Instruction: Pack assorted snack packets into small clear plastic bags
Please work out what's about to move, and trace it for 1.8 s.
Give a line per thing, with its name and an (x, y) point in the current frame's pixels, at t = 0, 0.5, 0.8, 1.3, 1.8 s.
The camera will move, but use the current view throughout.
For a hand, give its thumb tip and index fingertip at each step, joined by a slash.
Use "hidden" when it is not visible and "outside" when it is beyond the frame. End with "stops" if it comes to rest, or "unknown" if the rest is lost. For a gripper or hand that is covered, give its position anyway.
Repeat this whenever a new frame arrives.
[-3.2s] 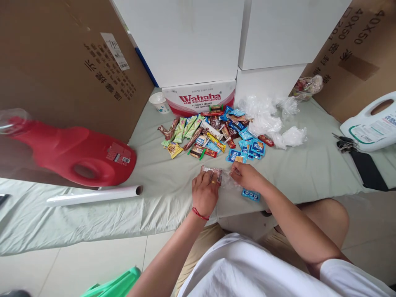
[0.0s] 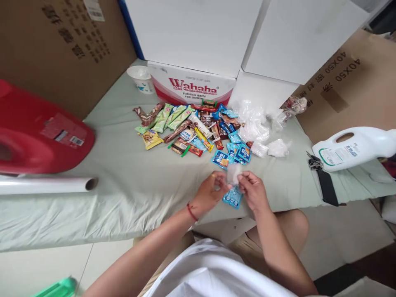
empty clear plastic bag: (234, 173) (228, 173) (230, 175) (222, 171) (225, 172)
left hand: (228, 184)/(225, 182) (210, 173)/(207, 175) (214, 179)/(212, 179) (213, 179)/(207, 177) (207, 170)/(202, 170)
right hand: (239, 176)/(241, 176) (242, 180)/(245, 182) (247, 175)/(247, 171) (233, 174)/(230, 170) (231, 194)/(222, 191)

